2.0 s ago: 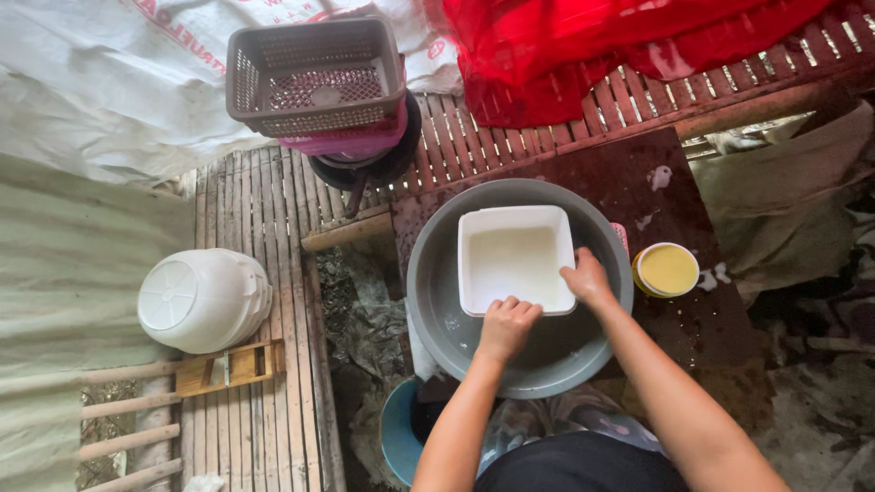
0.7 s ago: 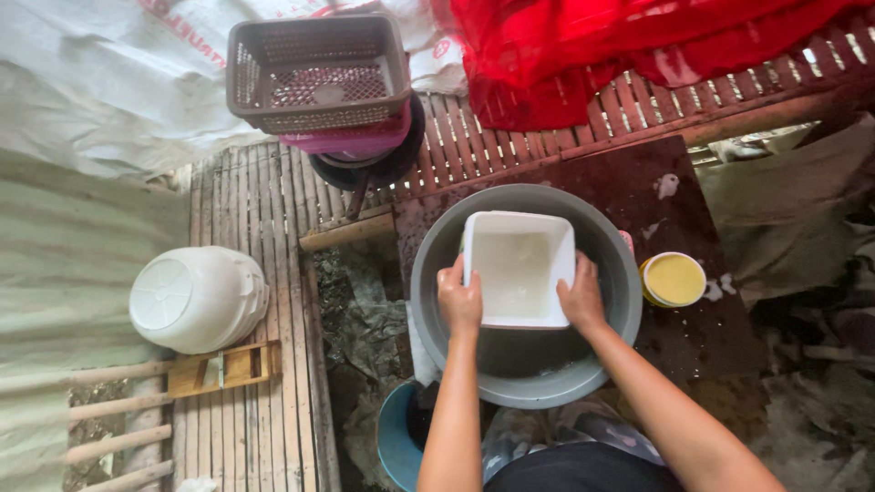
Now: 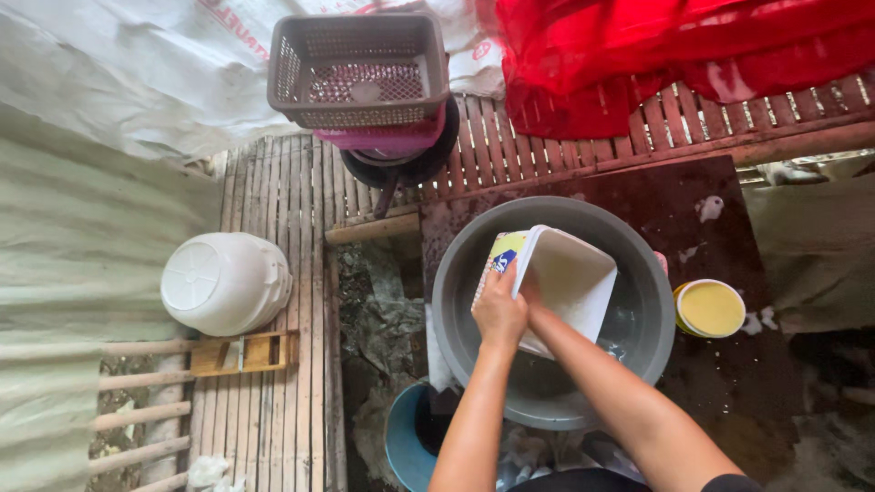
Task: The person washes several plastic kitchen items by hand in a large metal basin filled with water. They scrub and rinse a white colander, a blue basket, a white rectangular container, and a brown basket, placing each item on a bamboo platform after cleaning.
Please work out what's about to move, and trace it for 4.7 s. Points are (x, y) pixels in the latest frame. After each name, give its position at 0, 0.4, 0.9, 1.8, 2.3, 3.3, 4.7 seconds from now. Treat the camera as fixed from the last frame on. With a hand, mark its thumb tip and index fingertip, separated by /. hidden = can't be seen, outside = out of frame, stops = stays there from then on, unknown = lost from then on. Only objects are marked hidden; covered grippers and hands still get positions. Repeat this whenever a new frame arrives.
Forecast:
white plastic cracker container: (550, 290) (548, 284) (544, 275) (541, 261) (524, 270) (546, 292) (564, 261)
left hand: (513, 291)/(513, 257) (523, 280)/(530, 253) (491, 276)/(489, 258) (480, 247)/(503, 234) (456, 276)/(472, 269) (466, 280)/(477, 260) (459, 288)/(494, 272)
right hand: (505, 268)/(507, 257) (505, 332)/(502, 316) (591, 276)/(606, 244) (568, 332)/(561, 320) (601, 315)/(593, 309) (624, 257)/(592, 249) (627, 238)/(602, 233)

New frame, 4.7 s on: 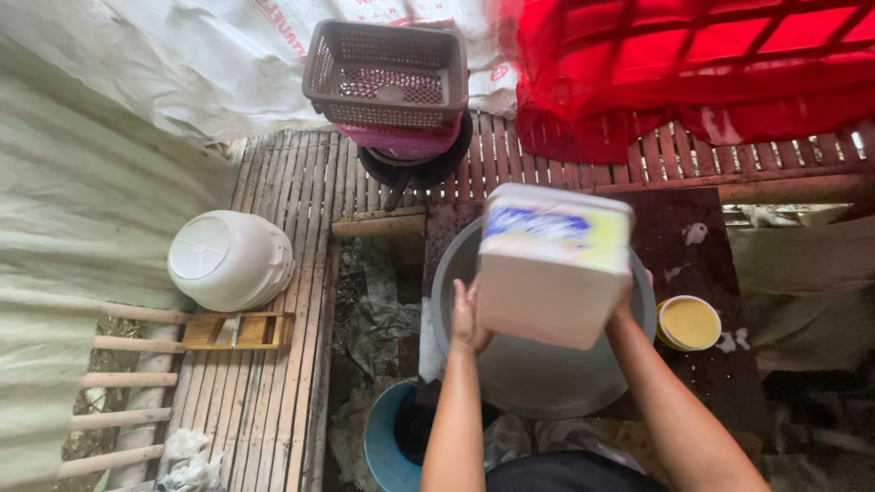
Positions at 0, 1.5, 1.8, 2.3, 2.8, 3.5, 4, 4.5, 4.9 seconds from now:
white plastic cracker container: (554, 267) (546, 252) (536, 247) (360, 258) (211, 337) (186, 351) (184, 363) stops
left hand: (453, 284)/(488, 274) (469, 286)/(481, 277) (475, 283)/(483, 279) (369, 303)/(371, 287) (237, 384)/(242, 364) (213, 389)/(219, 370) (216, 392)/(226, 385) (232, 360)/(246, 359) (290, 294)/(299, 294)
right hand: (612, 249)/(590, 245) (598, 248)/(583, 240) (589, 250)/(573, 244) (465, 236)/(443, 240) (406, 304)/(405, 307) (383, 321)/(388, 321) (368, 318)/(373, 320) (337, 203)/(329, 180) (409, 112)/(399, 83)

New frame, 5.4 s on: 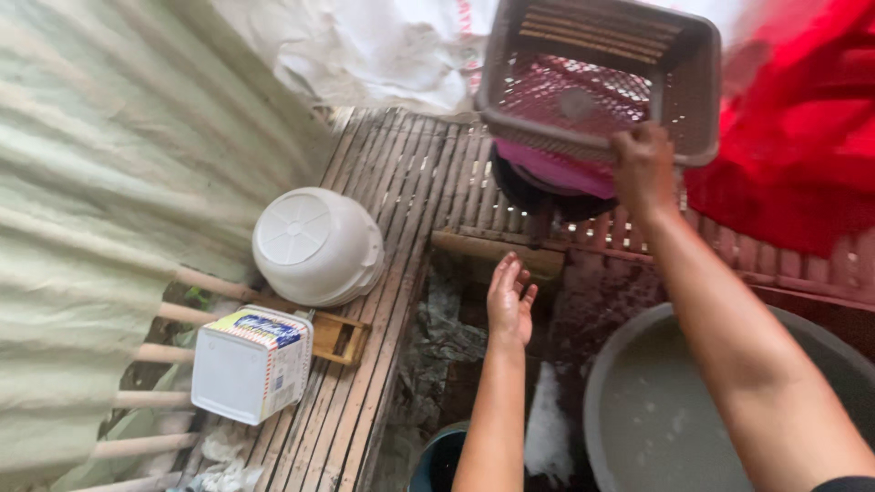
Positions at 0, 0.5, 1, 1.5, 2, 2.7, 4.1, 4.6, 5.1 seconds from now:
brown perforated plastic basket: (599, 82) (716, 268) (738, 385) (729, 381) (672, 352) (713, 361) (798, 417) (761, 413) (761, 433)
left hand: (514, 264)/(512, 253) (696, 388)/(667, 365) (663, 463)/(646, 441) (662, 425)/(636, 397) (613, 431)/(602, 414) (628, 432)/(605, 414) (696, 442)/(669, 416) (705, 455)/(782, 398) (717, 430)/(764, 369)
right hand: (619, 150)/(616, 147) (727, 425)/(721, 404) outside/(670, 480) (680, 474)/(686, 444) (650, 461)/(641, 434) outside/(668, 444) (696, 457)/(689, 419) (637, 472)/(634, 428) (745, 439)/(732, 437)

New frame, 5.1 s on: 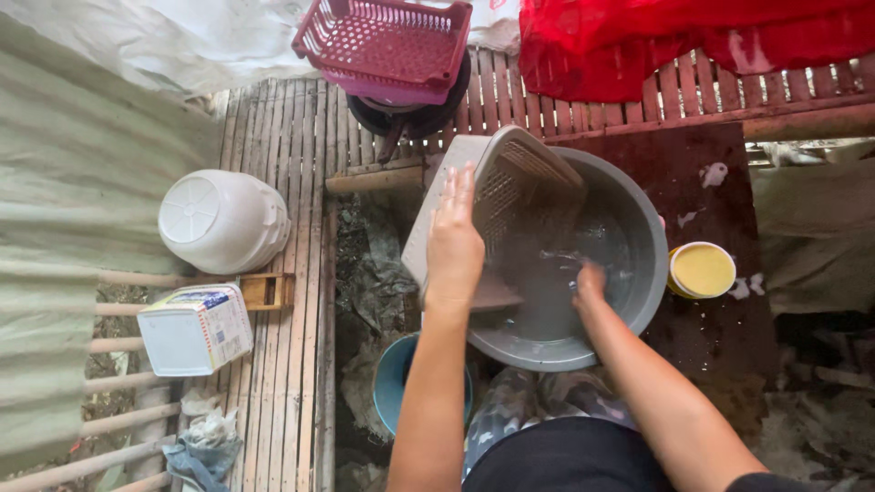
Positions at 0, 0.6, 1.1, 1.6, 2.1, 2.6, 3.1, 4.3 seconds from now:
brown perforated plastic basket: (495, 216) (514, 197) (518, 201) (519, 198) (511, 204) (512, 202) (509, 207) (545, 219)
left hand: (458, 222)/(465, 165) (496, 196)/(497, 154) (472, 225)/(488, 169) (488, 223)/(497, 179) (473, 228)/(479, 188) (477, 221)/(484, 181) (509, 298)/(496, 287) (486, 254)/(487, 212)
right hand: (582, 251)/(574, 254) (484, 303)/(475, 289) (522, 284)/(517, 268) (482, 277)/(467, 274) (530, 289)/(525, 268) (537, 284)/(535, 254) (536, 272)/(542, 252) (537, 273)/(532, 248)

